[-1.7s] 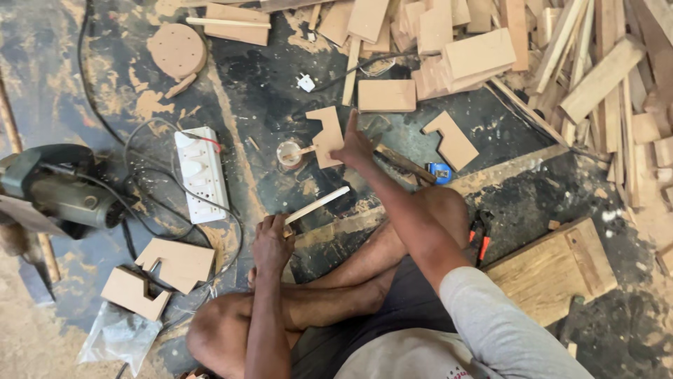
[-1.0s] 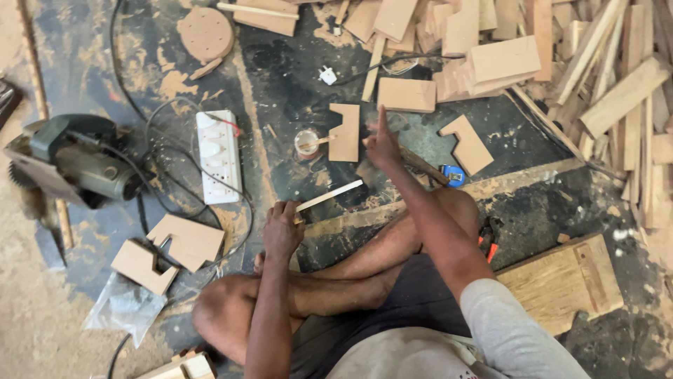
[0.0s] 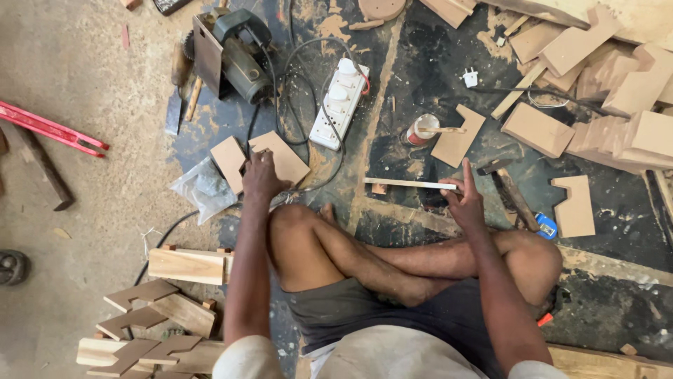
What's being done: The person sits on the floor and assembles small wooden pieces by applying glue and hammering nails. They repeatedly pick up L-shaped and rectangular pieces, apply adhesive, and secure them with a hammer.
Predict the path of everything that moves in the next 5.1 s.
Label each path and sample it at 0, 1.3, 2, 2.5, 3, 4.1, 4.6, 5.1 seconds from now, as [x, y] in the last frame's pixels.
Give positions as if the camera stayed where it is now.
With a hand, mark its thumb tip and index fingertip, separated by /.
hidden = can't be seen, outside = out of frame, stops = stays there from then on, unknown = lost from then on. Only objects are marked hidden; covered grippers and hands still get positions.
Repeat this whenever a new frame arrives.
notched MDF piece: [281, 158] [449, 182] [455, 154] [459, 163] [437, 152] [457, 160] [453, 158] [449, 159]
pale wooden board with end block: [410, 184] [359, 182] [405, 193] [344, 184] [390, 190] [378, 190] [377, 190] [382, 189]
left hand: [291, 186]/[268, 151] [392, 214]/[408, 187] [395, 191]/[408, 168] [402, 197]/[414, 173] [391, 186]/[393, 160] [399, 198]/[408, 176] [397, 199]/[407, 178] [402, 195]/[413, 175]
right hand: [442, 188]/[468, 157] [422, 188]/[442, 155] [409, 192]/[434, 159] [412, 192]/[437, 162] [409, 196]/[436, 165] [423, 194]/[458, 180] [423, 192]/[458, 180] [428, 190]/[461, 178]

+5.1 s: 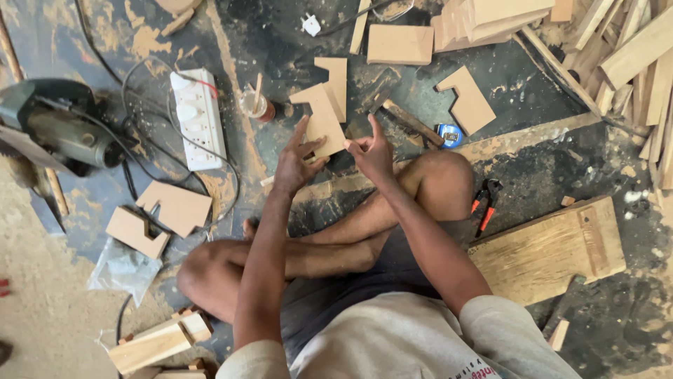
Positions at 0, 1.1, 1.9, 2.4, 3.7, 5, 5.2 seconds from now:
notched MDF piece: [322, 119] [327, 109] [342, 99] [350, 92] [361, 87] [333, 113] [326, 119]
pale wooden board with end block: [305, 164] [310, 153] [327, 141] [333, 136] [342, 132] [314, 158] [319, 159]
left hand: [326, 160]/[324, 136] [276, 187]/[265, 174] [244, 213]/[229, 210] [187, 235]/[163, 228] [171, 222]/[173, 222] [245, 188]/[236, 181] [310, 157]/[313, 155]
right hand: [347, 142]/[371, 113] [351, 129]/[369, 105] [363, 117]/[378, 94] [369, 111]/[386, 88] [382, 109]/[399, 86] [357, 133]/[374, 111] [352, 140]/[370, 118]

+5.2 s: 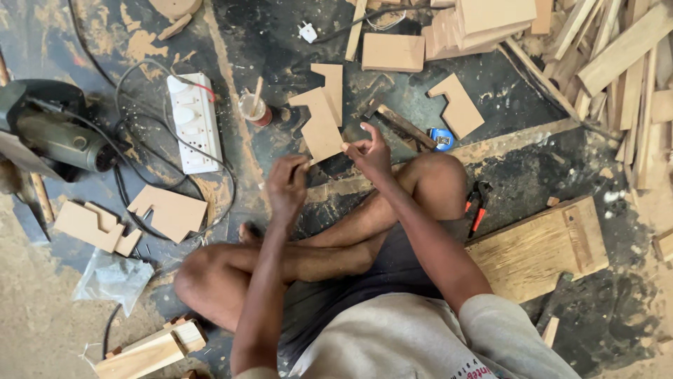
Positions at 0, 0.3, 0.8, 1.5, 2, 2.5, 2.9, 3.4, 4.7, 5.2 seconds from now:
notched MDF piece: [319, 123] [312, 125] [306, 132] [304, 132] [304, 130] [306, 131] [311, 129] [317, 127] [324, 126] [324, 127]
pale wooden board with end block: [311, 163] [285, 180] [275, 190] [274, 190] [275, 189] [279, 187] [282, 186] [287, 182] [294, 183] [294, 183]
hammer with wooden handle: [401, 123] [401, 123] [401, 123] [401, 123] [401, 123] [401, 123] [401, 123] [398, 127] [375, 157] [366, 166]
left hand: [303, 161]/[307, 158] [319, 157]/[321, 155] [313, 168]/[315, 169] [313, 168]/[316, 167] [315, 166]/[320, 164] [322, 167]/[327, 166] [325, 167]/[331, 163] [328, 166]/[333, 162] [337, 166]/[335, 154] [337, 165]/[334, 157]
right hand: [345, 144]/[362, 123] [338, 154]/[356, 131] [333, 163]/[350, 140] [331, 163]/[349, 142] [332, 162]/[348, 141] [332, 162]/[350, 141] [338, 161]/[353, 141] [411, 153]/[415, 113] [395, 182]/[393, 160] [394, 188]/[386, 167]

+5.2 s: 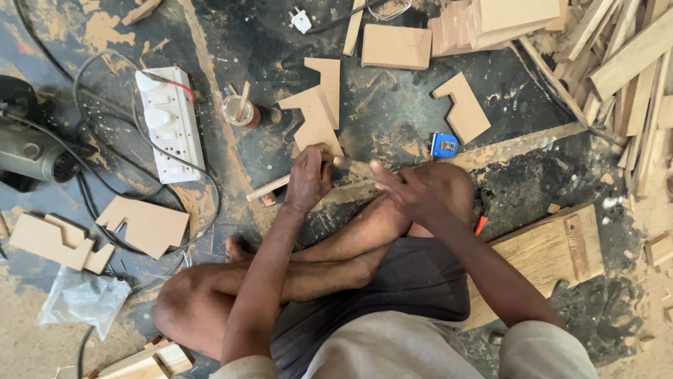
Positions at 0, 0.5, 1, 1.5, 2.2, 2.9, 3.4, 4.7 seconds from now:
pale wooden board with end block: [282, 182] [282, 182] [282, 182] [281, 181] [280, 180] [263, 189] stops
hammer with wooden handle: [363, 169] [367, 162] [374, 164] [361, 167] [350, 123] [348, 126] [347, 126] [349, 134]
right hand: [388, 187]/[381, 165] [382, 182]/[379, 157] [392, 182]/[392, 162] [382, 185]/[380, 164] [339, 149]/[352, 147] [336, 151]/[350, 150] [337, 152]/[348, 149] [342, 155]/[351, 142]

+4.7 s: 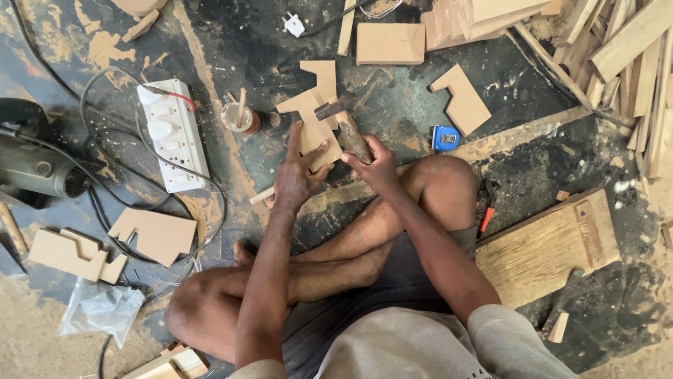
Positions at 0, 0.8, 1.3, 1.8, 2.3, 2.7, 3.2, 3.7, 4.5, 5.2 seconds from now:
hammer with wooden handle: [348, 134] [346, 135] [373, 155] [393, 156] [359, 164] [361, 161] [379, 157] [357, 163] [360, 155] [368, 156]
right hand: [344, 156]/[352, 142] [343, 156]/[350, 143] [385, 180]/[387, 153] [387, 187]/[389, 165] [382, 188]/[375, 165] [382, 189]/[374, 164] [387, 184]/[390, 165] [378, 183]/[374, 159] [381, 181]/[375, 158] [381, 182]/[381, 160]

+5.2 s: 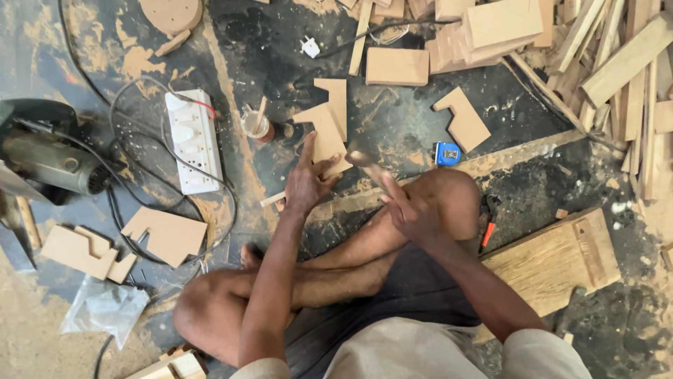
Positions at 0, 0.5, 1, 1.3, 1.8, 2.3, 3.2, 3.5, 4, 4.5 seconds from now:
notched MDF piece: [326, 136] [323, 135] [322, 142] [321, 155] [320, 164] [309, 143] [310, 144] [313, 142] [315, 132] [323, 118]
pale wooden board with end block: [280, 196] [280, 195] [333, 193] [332, 207] [330, 209] [265, 211] [263, 212] [304, 185] [305, 177] [312, 163]
hammer with wooden handle: [373, 172] [363, 173] [375, 142] [368, 150] [376, 145] [362, 136] [349, 139] [353, 136] [358, 126] [366, 113]
left hand: [339, 177]/[338, 154] [338, 180]/[337, 158] [335, 175]/[328, 151] [337, 174]/[319, 154] [327, 195]/[317, 160] [314, 181]/[287, 133] [314, 186]/[296, 141] [313, 187]/[289, 148] [180, 256]/[183, 257] [160, 299]/[156, 297]
right hand: [385, 197]/[386, 175] [380, 200]/[374, 176] [365, 173]/[369, 155] [354, 183]/[361, 160] [359, 178]/[363, 157] [349, 162]/[359, 152] [339, 163]/[350, 153] [341, 161]/[353, 154] [347, 150]/[354, 141] [353, 138]/[359, 125]

